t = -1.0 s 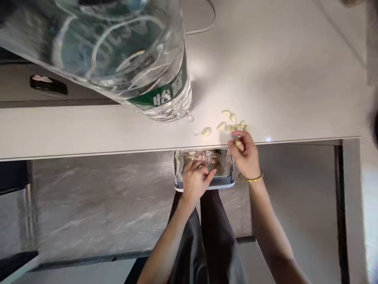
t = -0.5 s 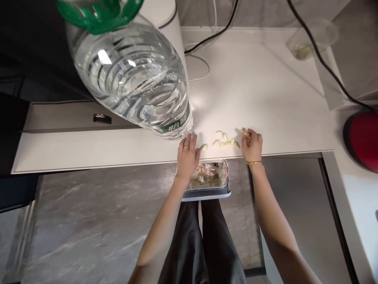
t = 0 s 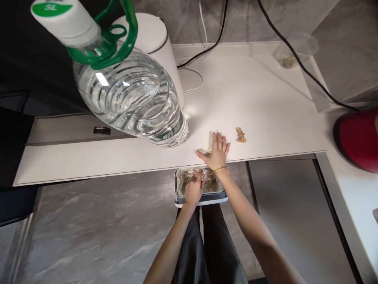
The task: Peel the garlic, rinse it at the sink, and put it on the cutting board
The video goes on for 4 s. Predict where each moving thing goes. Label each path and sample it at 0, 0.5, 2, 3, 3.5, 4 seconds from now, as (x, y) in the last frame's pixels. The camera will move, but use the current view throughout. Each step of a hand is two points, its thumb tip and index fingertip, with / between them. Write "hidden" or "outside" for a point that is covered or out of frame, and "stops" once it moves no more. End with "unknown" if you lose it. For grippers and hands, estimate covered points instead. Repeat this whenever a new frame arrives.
peeled garlic cloves: (211, 147) (205, 145) (222, 147) (348, 266) outside outside
piece of ginger: (240, 135) (240, 135) (240, 135) (319, 176) outside outside
left hand: (203, 181)/(204, 172) (203, 178)/(207, 174) (236, 141)/(236, 137) (359, 176)/(353, 172) outside outside
right hand: (201, 150)/(214, 133) (199, 154)/(199, 147) (231, 133)/(227, 132) outside unknown

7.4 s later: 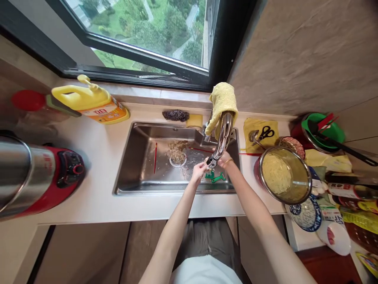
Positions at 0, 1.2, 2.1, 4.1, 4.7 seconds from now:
peeled garlic cloves: hidden (314, 257) outside hidden hidden
piece of ginger: (205, 166) (281, 232) (317, 244) (188, 171) (184, 180)
green peeler: (218, 178) (218, 178) (218, 178) hidden (212, 158)
left hand: (210, 164)/(208, 166) (286, 240)/(281, 229) (324, 249)/(314, 237) (191, 171)/(191, 168) (184, 180)/(187, 176)
right hand: (212, 148)/(211, 151) (306, 248)/(299, 241) (343, 265)/(335, 252) unknown

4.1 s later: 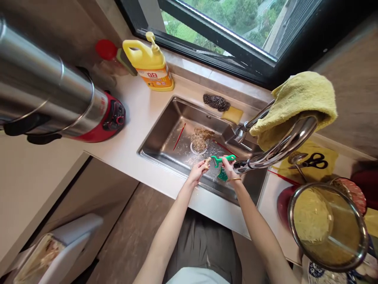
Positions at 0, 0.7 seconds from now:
piece of ginger: (207, 163) (201, 170)
left hand: (210, 164)/(210, 161) (201, 170)/(204, 168)

